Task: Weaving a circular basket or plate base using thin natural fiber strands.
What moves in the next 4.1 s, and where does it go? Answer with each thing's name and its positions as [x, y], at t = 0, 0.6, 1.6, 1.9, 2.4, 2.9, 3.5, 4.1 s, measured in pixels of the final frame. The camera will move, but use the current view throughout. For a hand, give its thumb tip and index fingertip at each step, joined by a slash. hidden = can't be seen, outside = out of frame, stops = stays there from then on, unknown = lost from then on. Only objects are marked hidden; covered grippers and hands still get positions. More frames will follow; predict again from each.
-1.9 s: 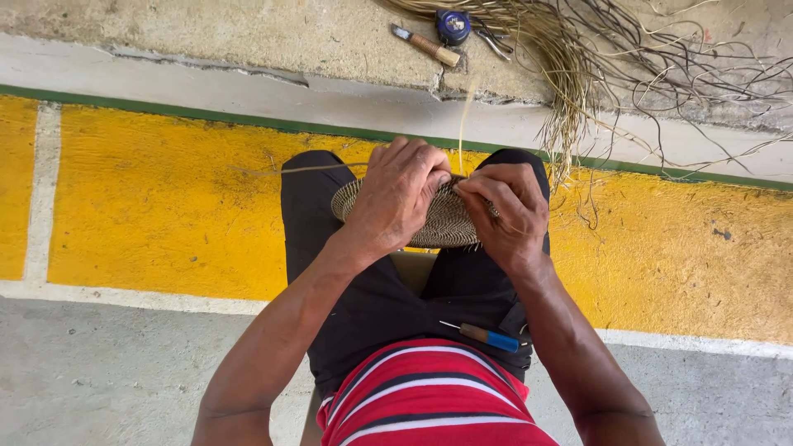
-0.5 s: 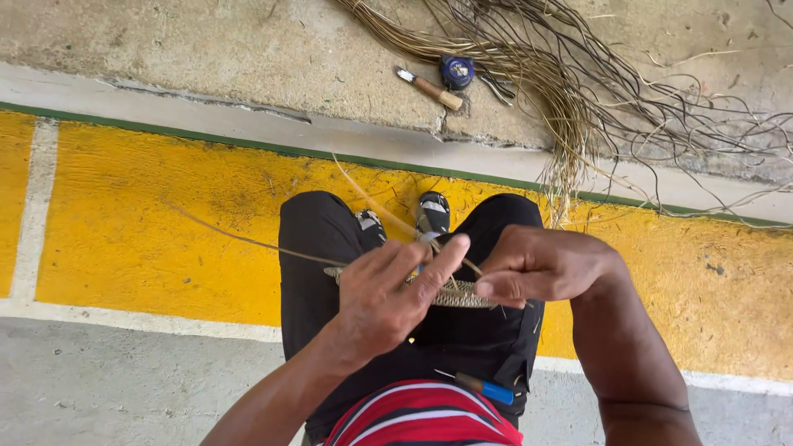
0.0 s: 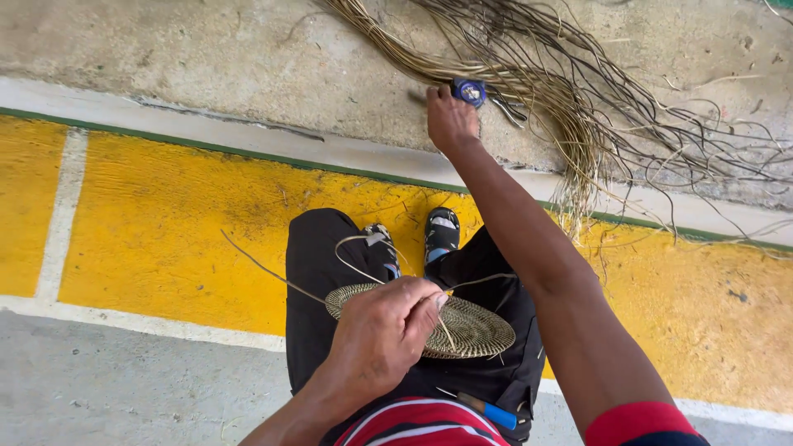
round woven fiber base: [428, 322] [450, 344] [440, 367] [442, 364] [445, 363] stops
small wooden-handled knife: [428, 100] [541, 236] [498, 280] [505, 272] [478, 266] [485, 260] [470, 301] [446, 113]
left hand: [443, 304]/[439, 298] [450, 290]/[450, 292] [451, 317]/[449, 339] [449, 323]/[446, 343] [450, 298]/[443, 292] [446, 295]/[440, 291] [453, 306]/[441, 309] [417, 336]/[395, 275]
right hand: [434, 113]/[434, 97] [538, 206]/[523, 202] [490, 278]/[485, 259] [500, 267]/[497, 252] [475, 272]/[466, 244] [488, 259]/[478, 239] [473, 287]/[458, 264] [445, 121]/[437, 111]

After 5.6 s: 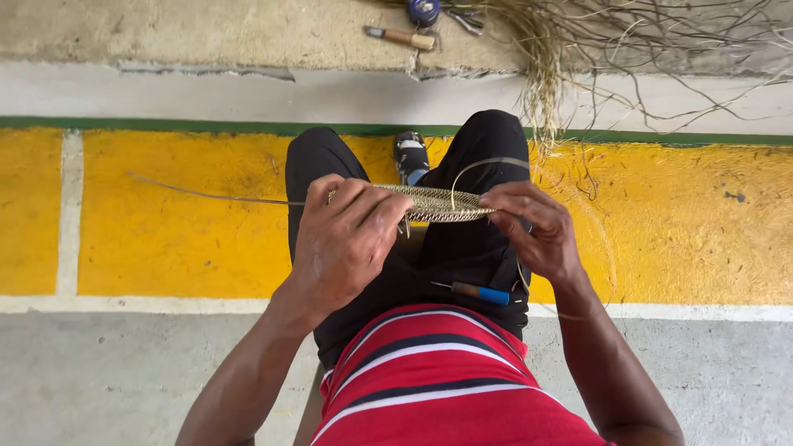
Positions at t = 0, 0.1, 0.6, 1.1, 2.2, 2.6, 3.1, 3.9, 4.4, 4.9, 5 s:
round woven fiber base: [419, 203] [420, 201] [411, 163] [415, 168] [419, 179] [422, 176] [422, 172] [416, 170] [412, 171] [407, 165] [404, 167]
blue-handled awl: [476, 292] [476, 292] [476, 292] [475, 218] [453, 234] [460, 214] [461, 214] [454, 210] [451, 208] [459, 190] [458, 195]
left hand: [397, 220]/[406, 199] [411, 210]/[417, 188] [427, 130]/[424, 119] [431, 159]/[418, 145] [430, 194]/[422, 185] [437, 182]/[424, 168] [435, 178]/[424, 161] [429, 182]/[416, 164] [423, 182]/[411, 164] [388, 172]/[364, 157] [408, 172]/[389, 150]
right hand: [489, 217]/[485, 204] [490, 204]/[485, 192] [513, 242]/[521, 228] [462, 238]/[467, 199] [457, 219]/[441, 201] [453, 220]/[449, 185] [447, 216]/[446, 183] [444, 211]/[438, 180] [439, 212]/[433, 175] [457, 196]/[450, 164] [459, 195]/[449, 166]

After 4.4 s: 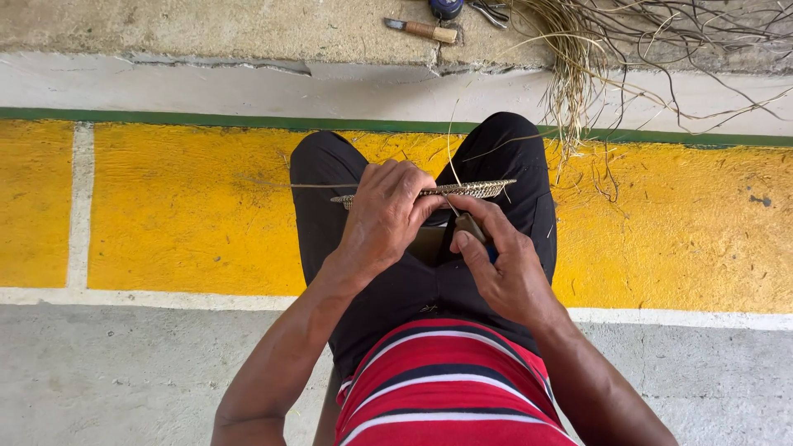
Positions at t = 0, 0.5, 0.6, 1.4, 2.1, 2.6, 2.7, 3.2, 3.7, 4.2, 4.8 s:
blue-handled awl: [471, 229] [478, 211] [477, 216] [479, 228] [472, 234] [470, 234] [468, 231] [472, 235] [468, 227] [470, 230] [474, 217]
left hand: [442, 202]/[431, 184] [408, 193]/[385, 178] [428, 194]/[409, 171] [446, 201]/[440, 183] [449, 206]/[437, 189] [449, 207]/[439, 189] [449, 209]/[440, 190] [448, 204]/[435, 186] [447, 205]/[434, 184] [443, 211]/[432, 184] [453, 201]/[441, 181]
right hand: [458, 233]/[453, 196] [477, 218]/[469, 184] [479, 217]/[469, 186] [470, 232]/[467, 196] [469, 235]/[461, 203] [461, 240]/[459, 203] [464, 237]/[460, 203] [461, 241]/[461, 202] [463, 238]/[456, 200] [470, 227]/[459, 200] [472, 230]/[467, 196]

